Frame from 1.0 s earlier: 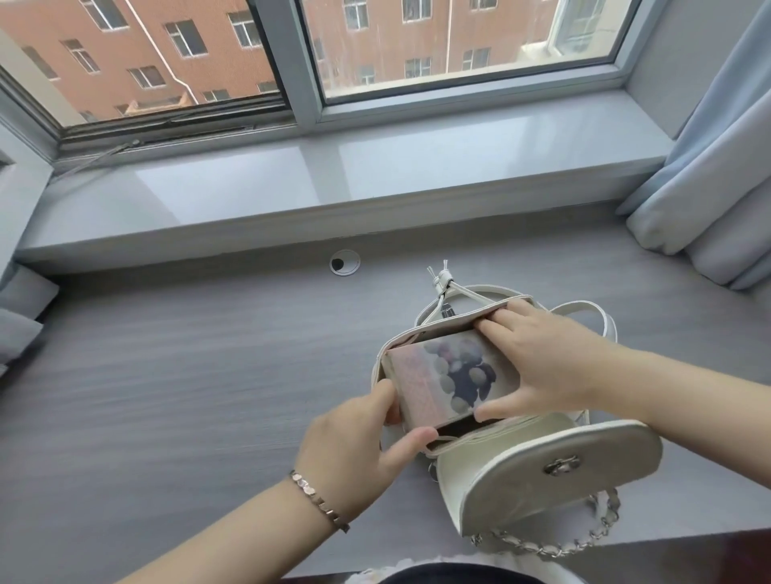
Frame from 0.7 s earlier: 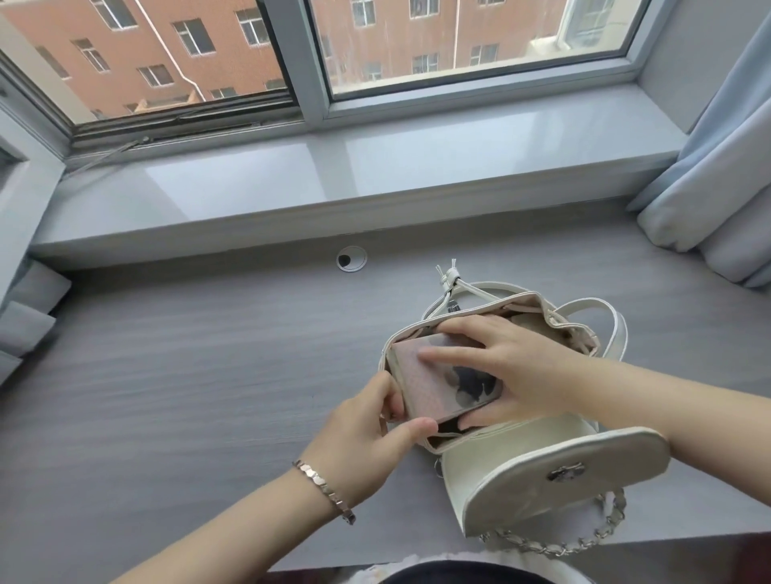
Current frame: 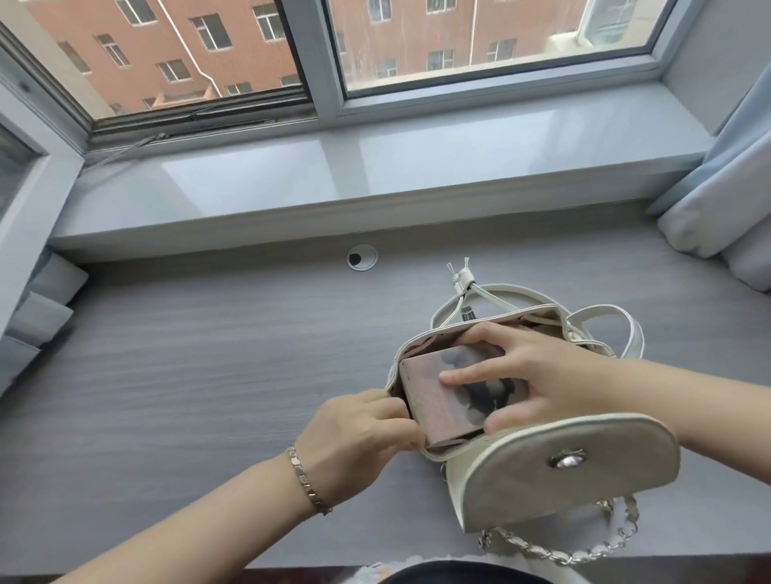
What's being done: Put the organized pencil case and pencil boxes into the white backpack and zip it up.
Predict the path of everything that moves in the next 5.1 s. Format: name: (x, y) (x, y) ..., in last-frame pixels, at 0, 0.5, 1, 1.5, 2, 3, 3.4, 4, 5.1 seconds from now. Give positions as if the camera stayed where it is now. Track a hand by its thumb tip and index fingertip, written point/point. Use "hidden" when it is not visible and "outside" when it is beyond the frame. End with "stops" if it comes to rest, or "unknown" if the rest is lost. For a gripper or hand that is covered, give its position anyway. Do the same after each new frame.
white quilted backpack: (516, 415) (511, 421) (516, 427) (511, 440) (441, 366) (464, 380) (470, 379) (481, 378) (472, 377)
pink pencil box with grape print: (467, 390) (470, 393) (479, 395) (483, 399) hidden hidden hidden hidden hidden
left hand: (413, 434)/(417, 440) (426, 422)/(415, 423) (406, 363)/(410, 362) (383, 392)/(426, 362) (382, 451)/(400, 375) (396, 426)/(499, 362) unknown
right hand: (477, 425)/(432, 370) (476, 448)/(448, 364) (456, 434)/(439, 365) (445, 285)/(445, 312) (456, 387)/(445, 399) (427, 450)/(473, 464) unknown

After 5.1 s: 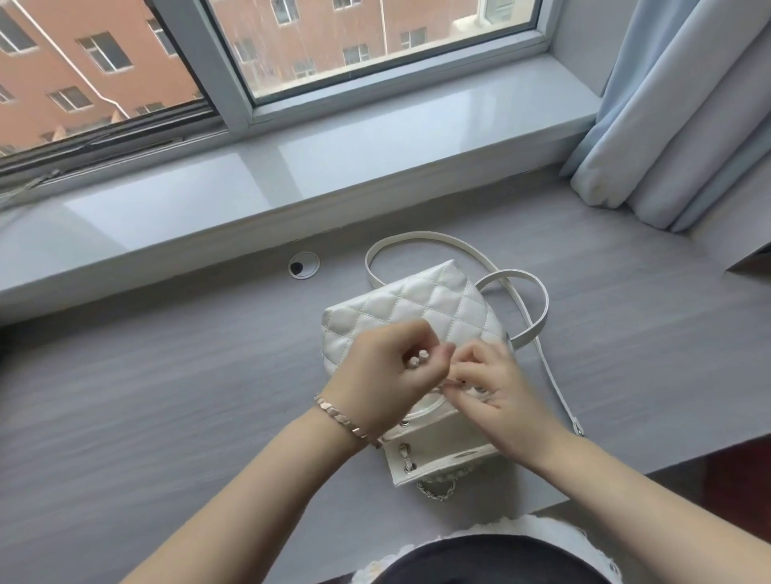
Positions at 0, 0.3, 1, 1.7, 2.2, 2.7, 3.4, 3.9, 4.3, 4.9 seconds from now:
left hand: (459, 348)/(433, 371) (481, 363)/(455, 372) (380, 415)/(351, 406) (416, 395)/(416, 366) (432, 390)/(431, 375) (449, 386)/(441, 374) (437, 362)/(428, 357) (443, 367)/(431, 365) (446, 366)/(440, 362) (405, 390)/(359, 372)
right hand: (431, 383)/(422, 376) (434, 394)/(451, 402) (428, 404)/(435, 405) (424, 489)/(436, 446) (433, 394)/(459, 390) (447, 385)/(442, 371) (438, 372)/(437, 367) (435, 368)/(445, 379) (433, 387)/(449, 407) (467, 328)/(471, 319)

